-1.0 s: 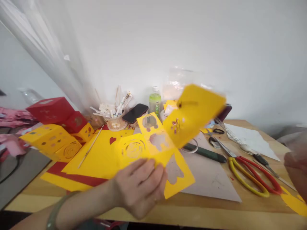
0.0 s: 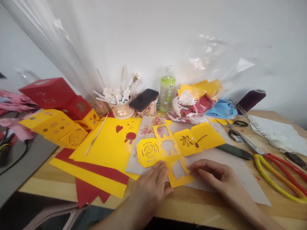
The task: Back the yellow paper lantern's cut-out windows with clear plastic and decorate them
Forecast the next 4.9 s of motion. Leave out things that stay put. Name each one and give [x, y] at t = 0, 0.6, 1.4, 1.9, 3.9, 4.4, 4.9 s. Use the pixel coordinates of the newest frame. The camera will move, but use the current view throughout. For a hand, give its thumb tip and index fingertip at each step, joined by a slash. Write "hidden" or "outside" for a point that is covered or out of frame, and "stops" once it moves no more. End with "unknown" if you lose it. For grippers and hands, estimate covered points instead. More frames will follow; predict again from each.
yellow paper lantern template with cut-outs: [169, 148] [169, 146] [168, 147] [168, 147] [171, 147] [212, 187] [213, 199]
clear plastic strip: [173, 157] [171, 153] [170, 151] [169, 149] [171, 147] [212, 187] [213, 199]
right hand: [193, 167]/[188, 170] [183, 167]/[182, 166] [184, 166]/[181, 166] [186, 166]/[182, 168] [185, 182]/[177, 161] [234, 138]/[244, 160] [240, 134]/[229, 144]

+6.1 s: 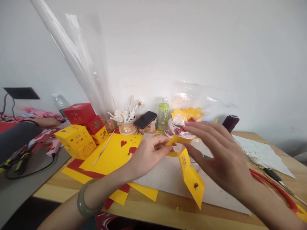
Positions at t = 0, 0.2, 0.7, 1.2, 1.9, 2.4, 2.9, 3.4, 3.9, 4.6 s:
yellow paper lantern template with cut-outs: [181, 152] [178, 145] [179, 145] [184, 152] [183, 153] [182, 155] [181, 155] [182, 155] [178, 153] [176, 151]
left hand: [173, 146]/[179, 145] [172, 137]/[176, 130] [172, 134]/[172, 132] [180, 137]/[181, 138] [182, 141]/[181, 141] [180, 139]/[180, 141] [180, 141]/[179, 140] [177, 140]/[178, 138] [173, 130]/[174, 134] [170, 128]/[170, 131]
right hand: [186, 144]/[179, 135] [182, 132]/[183, 140] [181, 133]/[178, 130] [178, 132]/[180, 139] [177, 134]/[178, 139] [176, 136]/[177, 139] [176, 135]/[177, 140] [181, 138]/[175, 140] [180, 136]/[174, 133] [186, 140]/[184, 140]

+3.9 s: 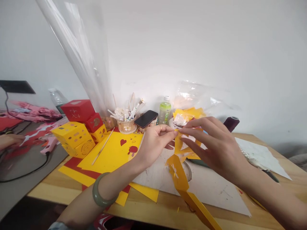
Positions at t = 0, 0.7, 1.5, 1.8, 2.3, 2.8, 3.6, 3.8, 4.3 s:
yellow paper lantern template with cut-outs: [185, 155] [182, 152] [169, 134] [166, 134] [155, 121] [159, 116] [164, 109] [166, 113] [180, 120]
thin roll of tape: [185, 172] [185, 172] [185, 172] [185, 172] [184, 161] [188, 158] [194, 157] [195, 157] [198, 156]
clear plastic strip: hidden hidden [169, 134] [166, 134] [155, 121] [159, 115] [165, 106] [167, 112] [181, 120]
left hand: [180, 131]/[179, 135] [175, 128]/[176, 132] [153, 117]/[154, 119] [148, 118]/[150, 119] [137, 114]/[140, 113] unknown
right hand: [187, 137]/[180, 133] [191, 141]/[190, 141] [264, 141]/[265, 143] [225, 155]/[222, 156] [187, 170]/[184, 175] [193, 162]/[193, 168] [179, 143]/[169, 135] [184, 142]/[174, 136] [191, 129]/[185, 131]

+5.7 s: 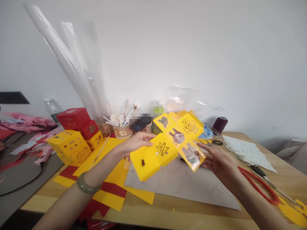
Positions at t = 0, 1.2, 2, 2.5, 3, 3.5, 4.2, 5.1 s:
yellow paper lantern template with cut-outs: [177, 137] [180, 148] [173, 156] [174, 155] [170, 154] [181, 149] [162, 169] [160, 166]
clear plastic strip: [178, 137] [180, 148] [174, 156] [175, 155] [171, 154] [181, 150] [162, 169] [160, 166]
left hand: [156, 146]/[162, 140] [153, 144]/[159, 140] [159, 130]/[162, 126] [161, 133]/[164, 129] [154, 128]/[157, 125] [150, 134]/[151, 131] [143, 150]/[140, 151] [134, 154]/[133, 156]
right hand: [206, 150]/[198, 145] [206, 162]/[202, 156] [208, 177]/[194, 182] [201, 188]/[184, 190] [209, 209]/[189, 195] [213, 158]/[208, 155] [215, 173]/[212, 172] [223, 154]/[222, 151]

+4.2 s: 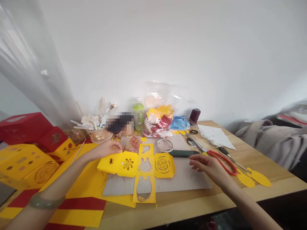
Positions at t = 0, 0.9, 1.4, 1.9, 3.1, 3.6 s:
clear plastic sheet: hidden hidden [200, 134] [195, 130] [141, 146] [118, 145]
left hand: [123, 151]/[121, 152] [113, 157]/[113, 160] [119, 153]/[119, 154] [126, 149]/[128, 151] [138, 149]/[140, 140] [117, 153]/[117, 148]
right hand: [191, 159]/[190, 159] [198, 141]/[197, 138] [190, 140]/[187, 136] [196, 120]/[194, 118] [176, 128]/[173, 129] [164, 150]/[164, 150]

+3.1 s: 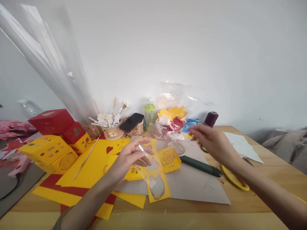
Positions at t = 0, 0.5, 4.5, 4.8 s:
yellow paper lantern template with cut-outs: [153, 166] [150, 163] [143, 172] [143, 172]
scissors with red and yellow handles: [231, 174] [231, 174] [207, 168] [186, 149]
clear plastic sheet: [151, 148] [129, 144] [134, 180] [134, 174]
left hand: [149, 151]/[150, 142] [127, 152]/[127, 147] [132, 187]/[144, 183] [133, 177]/[141, 176]
right hand: [190, 132]/[186, 133] [174, 154]/[174, 153] [195, 170]/[201, 169] [178, 154]/[185, 152]

